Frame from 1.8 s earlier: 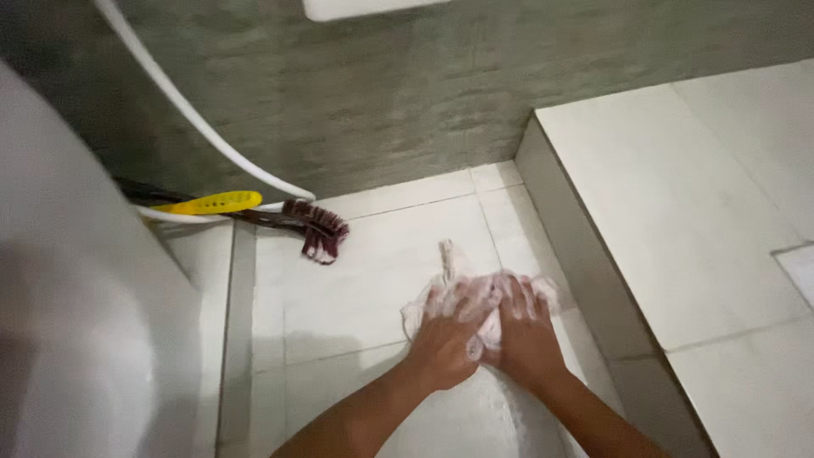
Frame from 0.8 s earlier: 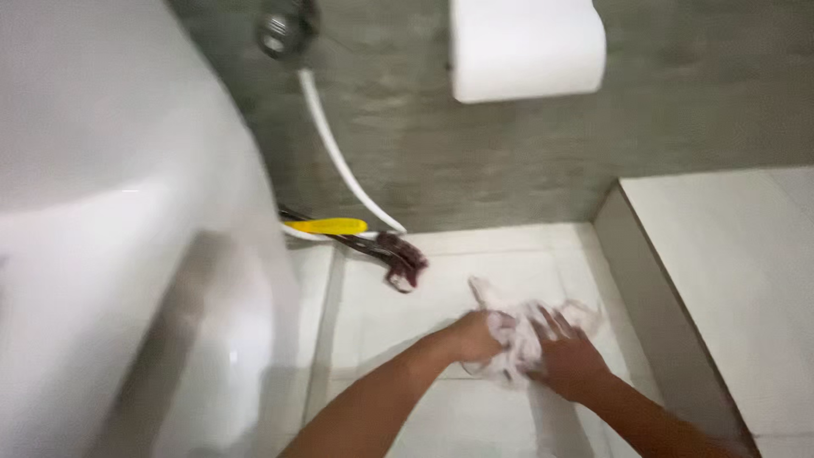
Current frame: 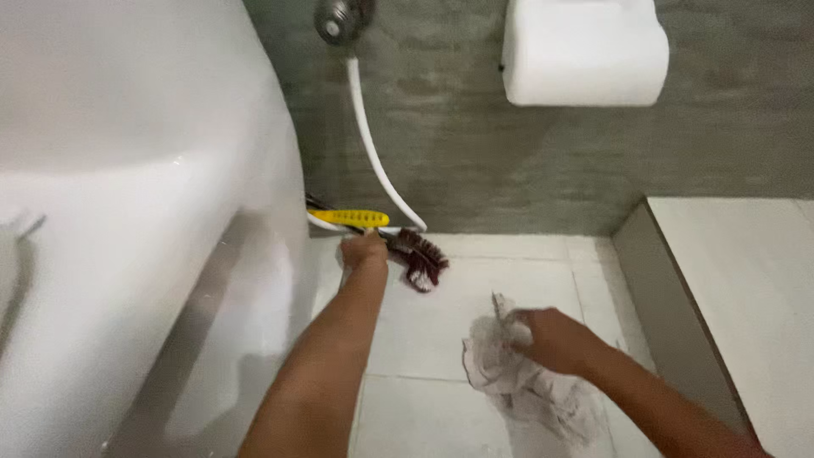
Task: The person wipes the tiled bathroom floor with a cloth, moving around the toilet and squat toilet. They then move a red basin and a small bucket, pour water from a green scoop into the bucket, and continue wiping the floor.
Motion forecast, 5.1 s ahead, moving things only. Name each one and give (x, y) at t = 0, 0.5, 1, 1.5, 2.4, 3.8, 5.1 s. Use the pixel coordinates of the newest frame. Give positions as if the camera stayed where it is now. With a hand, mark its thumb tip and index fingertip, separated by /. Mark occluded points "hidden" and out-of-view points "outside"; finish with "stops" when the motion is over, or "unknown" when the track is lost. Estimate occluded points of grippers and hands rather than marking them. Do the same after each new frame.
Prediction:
white cleaning cloth: (524, 379) (509, 422) (509, 422) (509, 422) (509, 422) (511, 340) (427, 258)
dark maroon toilet brush: (362, 234) (391, 266) (359, 250) (454, 95) (231, 219) (493, 224) (493, 224)
left hand: (374, 231)/(361, 242) (420, 282)/(403, 291) (414, 317)/(381, 319) (367, 245)/(364, 246) (227, 242)/(223, 237) (492, 342)/(496, 318) (441, 263)/(412, 258)
right hand: (512, 347)/(510, 323) (488, 320)/(490, 295) (423, 307)/(433, 246) (545, 98)/(553, 81) (254, 193)/(237, 214) (510, 270)/(519, 265) (525, 283)/(531, 262)

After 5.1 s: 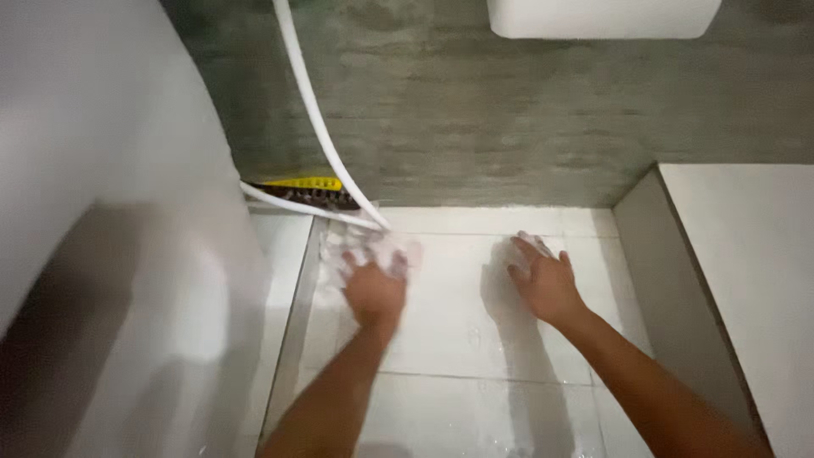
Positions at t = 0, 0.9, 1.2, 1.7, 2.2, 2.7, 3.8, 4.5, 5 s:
white cleaning cloth: (374, 257) outside outside outside outside outside outside outside outside
left hand: (401, 252)/(363, 245) outside/(655, 455) outside/(675, 456) outside outside outside outside outside outside
right hand: (513, 271)/(519, 241) (715, 427)/(713, 376) outside outside outside outside outside outside outside

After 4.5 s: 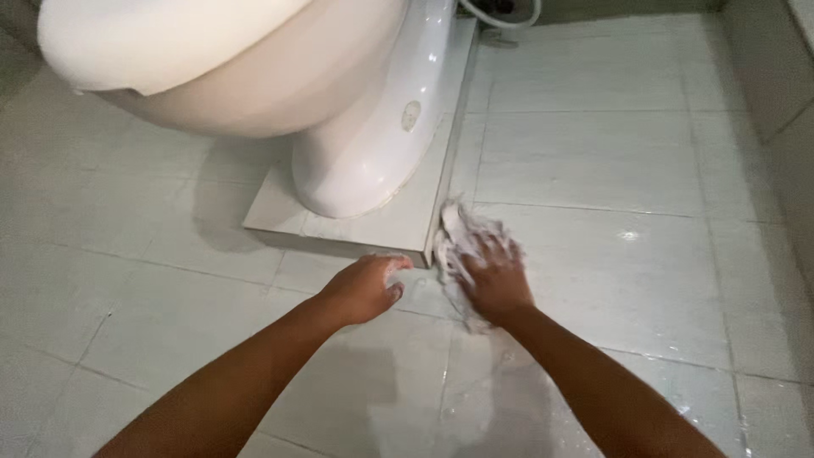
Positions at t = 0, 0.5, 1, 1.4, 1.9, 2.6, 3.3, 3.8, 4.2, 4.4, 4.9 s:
white cleaning cloth: (471, 257) (725, 353) (524, 334) (518, 317) (481, 285) (464, 343) (465, 312) (515, 313) (519, 339) (458, 320) (660, 380)
left hand: (402, 289)/(407, 264) (509, 342)/(516, 314) (562, 433)/(550, 325) (562, 367)/(507, 305) (515, 305)/(480, 271) (497, 356)/(462, 322) (480, 347)/(451, 296) (559, 345)/(501, 293) (542, 366)/(504, 343) (479, 340)/(456, 320) (661, 396)/(677, 359)
right hand: (456, 277)/(459, 253) (695, 358)/(723, 343) (533, 361)/(533, 358) (585, 334)/(580, 313) (671, 341)/(667, 322) (642, 348)/(638, 325) (636, 342)/(637, 317) (629, 346)/(632, 322) (626, 351)/(628, 323) (620, 346)/(625, 323) (648, 363)/(671, 336)

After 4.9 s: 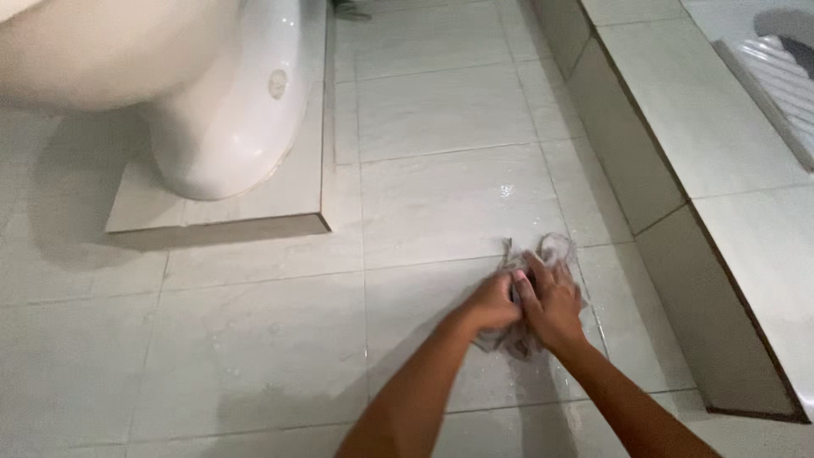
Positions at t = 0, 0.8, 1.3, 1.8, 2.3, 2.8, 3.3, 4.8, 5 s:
white cleaning cloth: (528, 293) (710, 432) outside (708, 448) outside outside outside outside (764, 450)
left hand: (531, 305)/(537, 273) (595, 396)/(617, 368) outside/(766, 456) outside/(751, 433) outside outside outside outside outside/(772, 426)
right hand: (516, 281)/(529, 256) outside/(711, 446) outside outside outside outside outside outside outside

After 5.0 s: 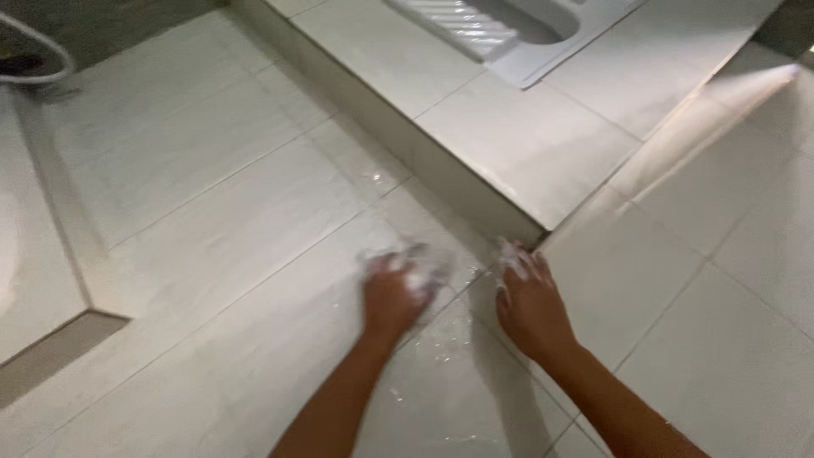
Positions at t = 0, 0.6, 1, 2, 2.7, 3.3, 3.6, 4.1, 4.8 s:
white cleaning cloth: (413, 271) (231, 340) (243, 362) outside (301, 295) (562, 334) (601, 331) (581, 307) hidden
left hand: (439, 280)/(414, 253) (263, 339)/(246, 328) (280, 370)/(262, 354) outside/(74, 457) (353, 322)/(338, 303) (562, 385)/(578, 335) (602, 386)/(611, 319) (613, 335)/(585, 289) unknown
right hand: (500, 291)/(499, 265) (390, 280)/(385, 245) (320, 272)/(317, 246) (293, 295)/(289, 263) (308, 306)/(309, 268) (565, 372)/(590, 332) (620, 373)/(628, 330) (724, 313)/(726, 282) (802, 290)/(812, 274)

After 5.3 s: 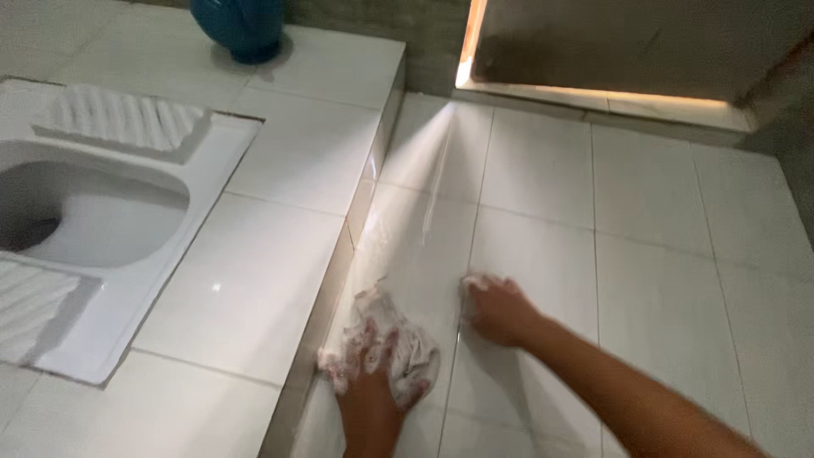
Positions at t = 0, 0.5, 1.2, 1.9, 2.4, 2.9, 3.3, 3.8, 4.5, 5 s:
white cleaning cloth: hidden (412, 226) (372, 336) (465, 200) (401, 156) (514, 164) (462, 161) (454, 163) (555, 191) (637, 184)
right hand: (463, 324)/(468, 291) (483, 272)/(465, 236) (539, 216)/(515, 182) (533, 199)/(527, 178) (518, 196)/(518, 173) (528, 183)/(541, 161) (532, 198)/(546, 174) (558, 203)/(570, 186) (551, 217)/(555, 196) (630, 210)/(645, 192)

